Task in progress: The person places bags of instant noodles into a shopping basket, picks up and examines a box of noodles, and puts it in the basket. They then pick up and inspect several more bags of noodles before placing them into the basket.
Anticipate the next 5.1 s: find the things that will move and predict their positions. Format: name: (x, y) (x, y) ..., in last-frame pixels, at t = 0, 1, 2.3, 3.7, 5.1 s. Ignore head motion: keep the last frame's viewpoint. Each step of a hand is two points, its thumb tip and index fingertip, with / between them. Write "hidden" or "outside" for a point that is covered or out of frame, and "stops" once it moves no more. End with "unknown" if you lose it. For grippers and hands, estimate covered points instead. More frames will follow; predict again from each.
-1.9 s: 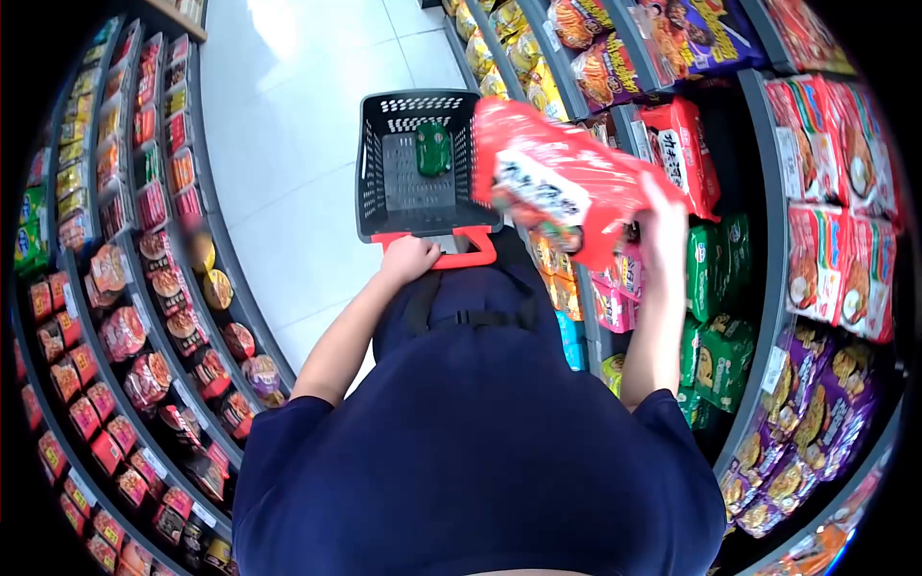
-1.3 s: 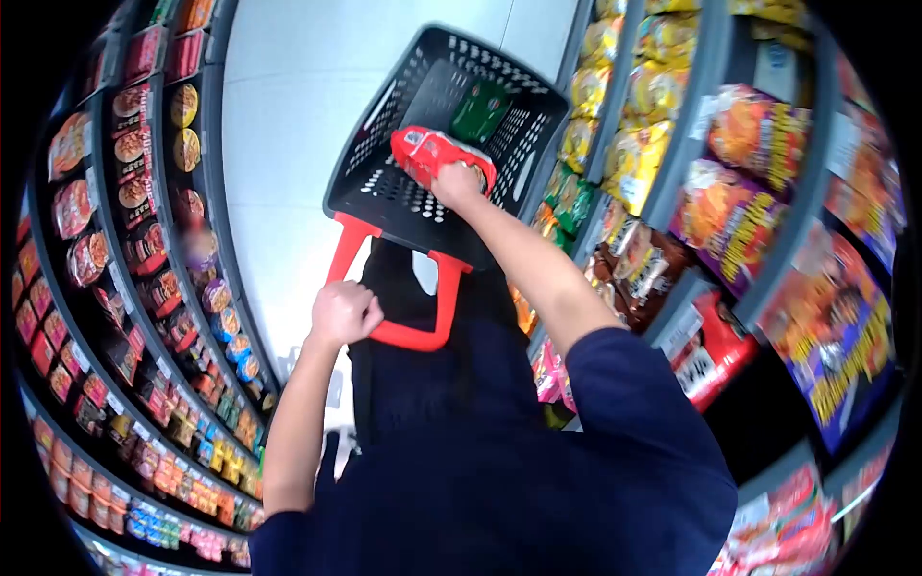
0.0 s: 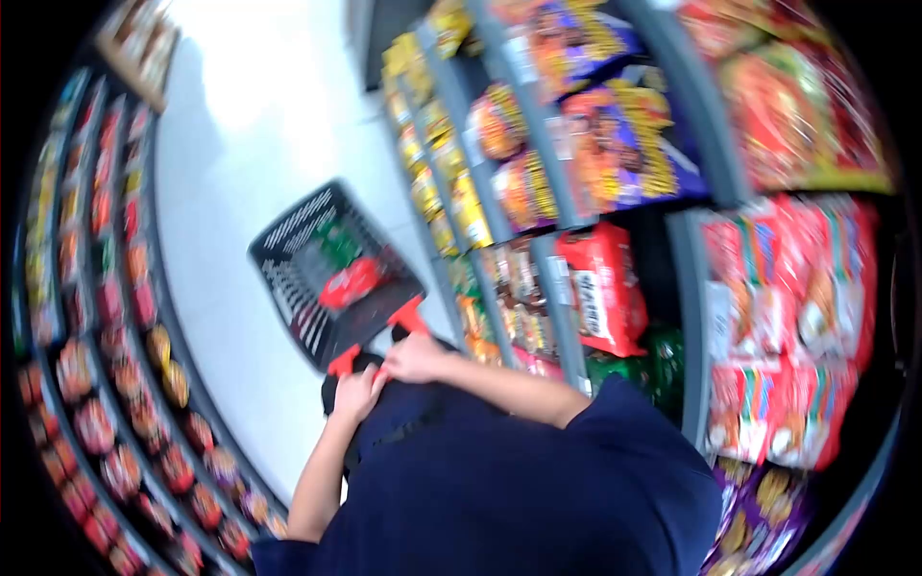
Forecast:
red and white Indomie noodle multipack: hidden (875, 335) (851, 308) (315, 273) (331, 231)
left hand: (385, 375)/(373, 378) (344, 356)/(337, 356) (384, 360)/(395, 342) (303, 282)/(309, 282) (344, 284)/(347, 268)
right hand: (386, 368)/(397, 363) (857, 364)/(869, 360) (877, 336)/(889, 336) (337, 265)/(333, 270) (354, 277)/(364, 267)

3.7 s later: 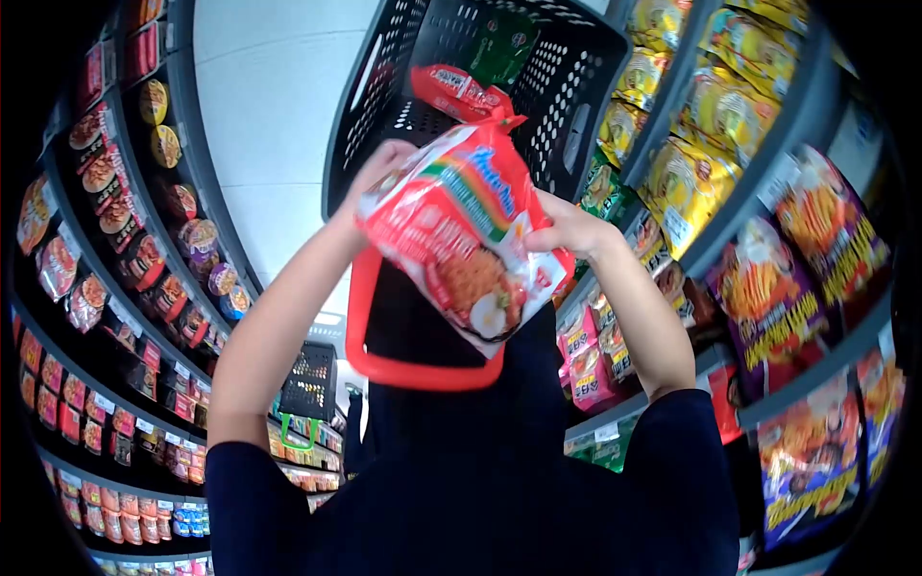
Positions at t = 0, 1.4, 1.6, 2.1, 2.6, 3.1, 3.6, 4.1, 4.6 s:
black shopping basket with red handle: (468, 115) (468, 115) (468, 115) (468, 115) (468, 115) (468, 115) (468, 115) (503, 111) (515, 88)
red and white Indomie noodle multipack: (464, 230) (502, 115) (503, 120) (504, 116) (478, 20) (479, 9) (512, 6) stops
green noodle multipack: (503, 46) (503, 46) (503, 46) (526, 51) (522, 52) (517, 53) (559, 50) stops
left hand: (409, 154)/(420, 154) (452, 103)/(470, 84) (458, 99)/(460, 76) (522, 88)/(507, 59) (518, 91)/(508, 65) (503, 102)/(512, 85) (487, 175)/(487, 170) (378, 201)/(381, 187) (409, 165)/(419, 159)
right hand: (519, 245)/(487, 187) (502, 178)/(514, 143) (501, 183)/(513, 148) (515, 187)/(527, 144) (501, 47)/(511, 2) (499, 26)/outside (476, 125)/(478, 111) (487, 245)/(494, 235) (550, 202)/(550, 181)

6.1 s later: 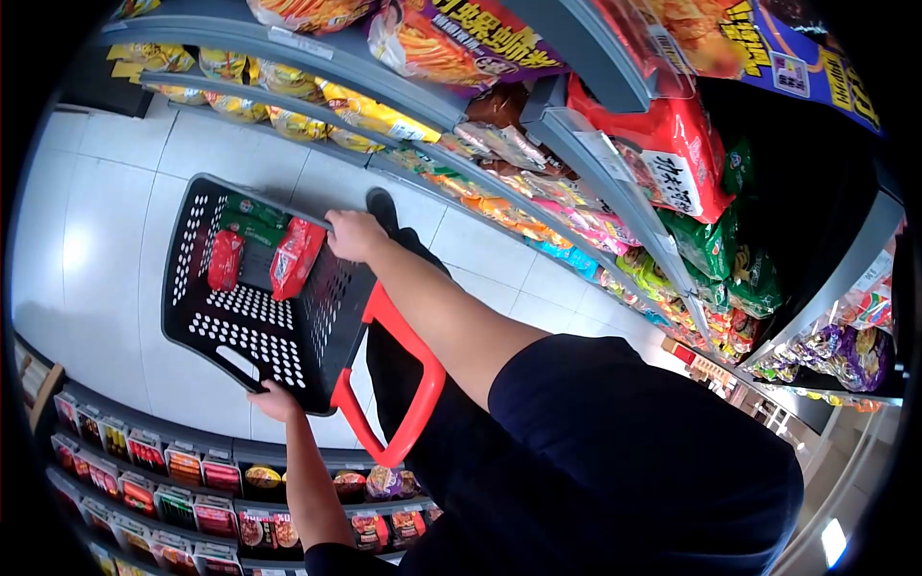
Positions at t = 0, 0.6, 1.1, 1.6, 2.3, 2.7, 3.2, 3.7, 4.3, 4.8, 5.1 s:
black shopping basket with red handle: (269, 295) (266, 300) (269, 295) (272, 294) (275, 293) (289, 296) (299, 305) (299, 305) (299, 305) (274, 301) (279, 271)
brown noodle multipack: (497, 127) (497, 127) (497, 127) (497, 127) (501, 129) (502, 133) (491, 204) (491, 278) (581, 233) (246, 236) (250, 259)
left hand: (262, 381)/(249, 389) (262, 383)/(248, 392) (258, 377)/(245, 388) (254, 377)/(241, 388) (250, 377)/(237, 387) (237, 383)/(242, 371) (409, 352)/(402, 342) (428, 311)/(448, 284) (466, 364)/(471, 324) (278, 416)/(251, 414) (254, 379)/(251, 381)
right hand: (331, 234)/(330, 219) (325, 234)/(325, 218) (320, 233)/(323, 217) (540, 207)/(540, 191) (504, 170)/(538, 120) (504, 162)/(542, 114) (503, 228)/(524, 180) (486, 286)/(495, 257) (591, 178)/(578, 178) (212, 241)/(222, 231) (228, 279)/(212, 246)

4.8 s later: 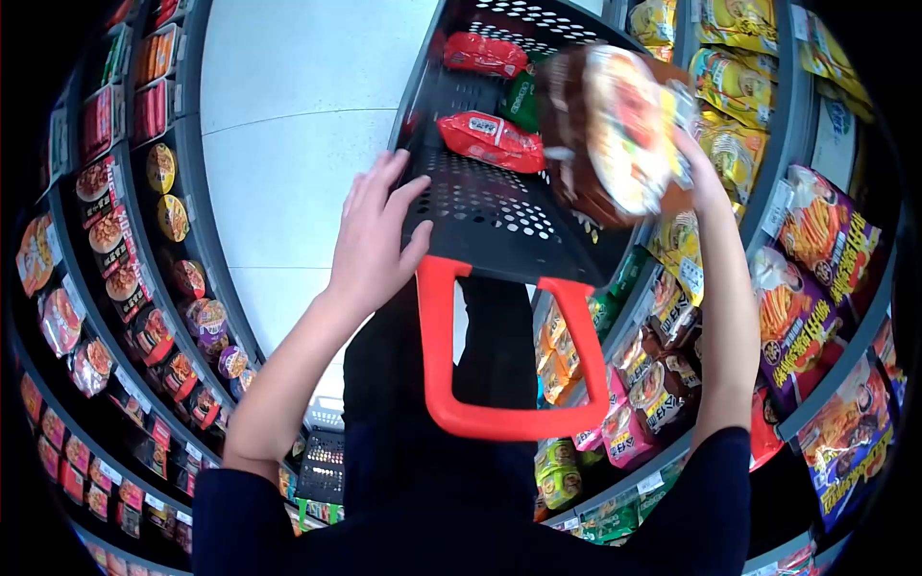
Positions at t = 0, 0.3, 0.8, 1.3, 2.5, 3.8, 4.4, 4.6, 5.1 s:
black shopping basket with red handle: (511, 158) (516, 148) (507, 143) (499, 152) (482, 184) (469, 170) (573, 285) (591, 277) (585, 240)
brown noodle multipack: (612, 132) (497, 97) (474, 85) (480, 88) (505, 154) stops
left hand: (417, 218)/(411, 164) (416, 145)/(393, 136) (407, 145)/(400, 137) (408, 139)/(407, 132) (398, 189)/(395, 188) (385, 217)/(383, 214) (480, 444)/(467, 427) (515, 458)/(505, 436) (560, 433)/(524, 409)
right hand: (673, 128)/(648, 121) (498, 82)/(525, 55) (480, 90)/(468, 70) (483, 102)/(482, 79) (587, 299)/(599, 280) (623, 427)/(636, 424) (510, 481)/(530, 474) (534, 476)/(553, 464) (517, 399)/(515, 395)

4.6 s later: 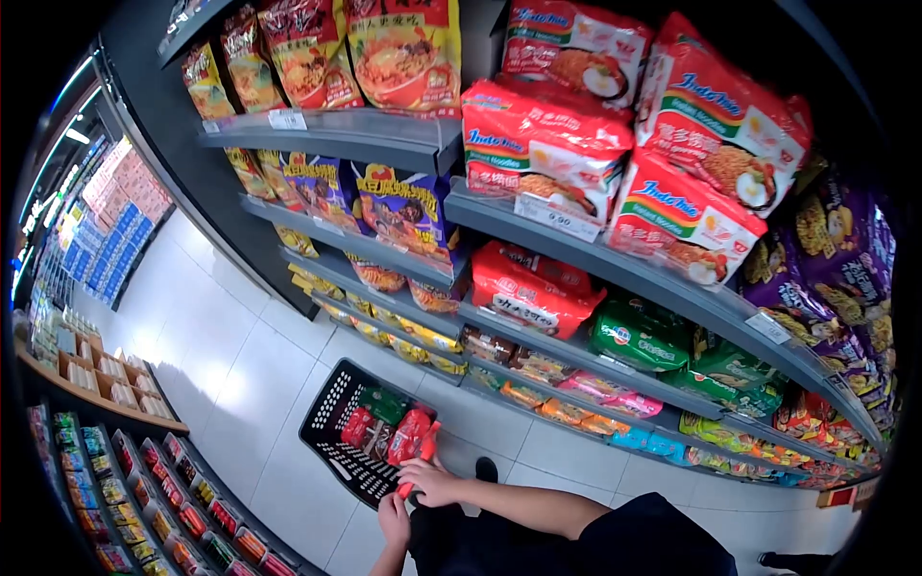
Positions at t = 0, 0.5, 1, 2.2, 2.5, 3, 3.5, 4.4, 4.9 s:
black shopping basket with red handle: (369, 432) (353, 448) (353, 440) (392, 447) (391, 449) (386, 448) (376, 444) (312, 423) (252, 406)
left hand: (397, 496)/(397, 495) (382, 471)/(381, 481) (361, 464)/(360, 467) (357, 457)/(354, 462) (356, 457)/(353, 460) (356, 458)/(354, 460) (353, 457)/(352, 462) (341, 454)/(341, 458) (336, 450)/(337, 458)
right hand: (421, 494)/(403, 481) (563, 472)/(566, 471) (555, 497)/(560, 498) (563, 488)/(562, 487) (565, 499)/(566, 495) (563, 492)/(562, 490) (557, 486)/(557, 485) (512, 438)/(511, 435) (353, 418)/(355, 422)

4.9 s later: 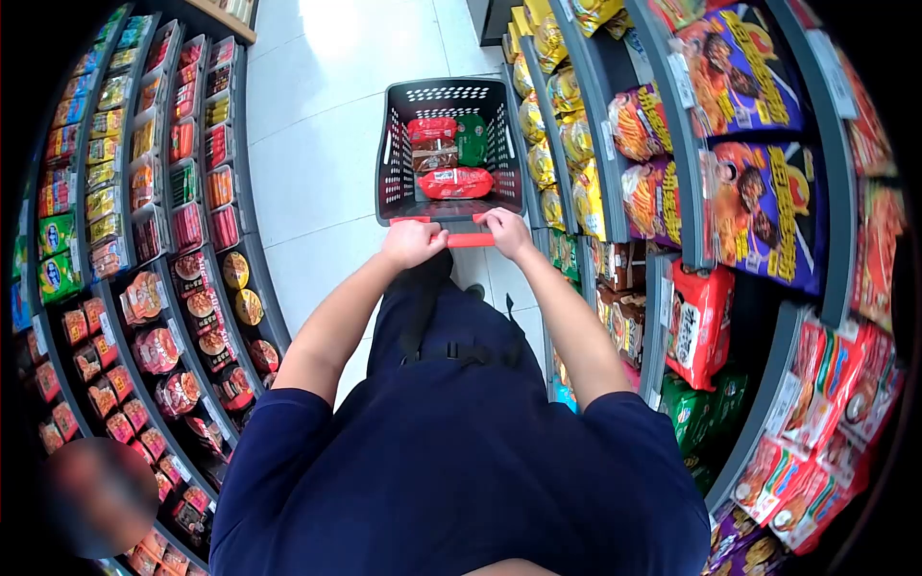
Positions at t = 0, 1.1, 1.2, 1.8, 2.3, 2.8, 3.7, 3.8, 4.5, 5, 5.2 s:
black shopping basket with red handle: (449, 156) (497, 51) (495, 51) (389, 10) stops
purple and orange snail noodle bag: (738, 72) (738, 72) (738, 72) (700, 7) (525, 16) (482, 53) (473, 50) (470, 46) (473, 50) (477, 58) (471, 60)
left hand: (445, 235)/(433, 239) (453, 129)/(441, 141) (451, 129)/(442, 139) (443, 104)/(440, 84) outside/(458, 6) (397, 31)/(432, 47) (404, 29)/(396, 20) (400, 25)/(394, 17) (394, 33)/(392, 27) (400, 39)/(398, 31) (400, 46)/(400, 43)
right hand: (488, 218)/(483, 220) (728, 122)/(733, 115) (769, 134)/(776, 133) (707, 20)/(724, 39) outside (541, 38)/(532, 47) (520, 53)/(508, 57) (519, 45)/(507, 52) (524, 39)/(511, 45) (531, 55)/(515, 60) (524, 50)/(515, 56)

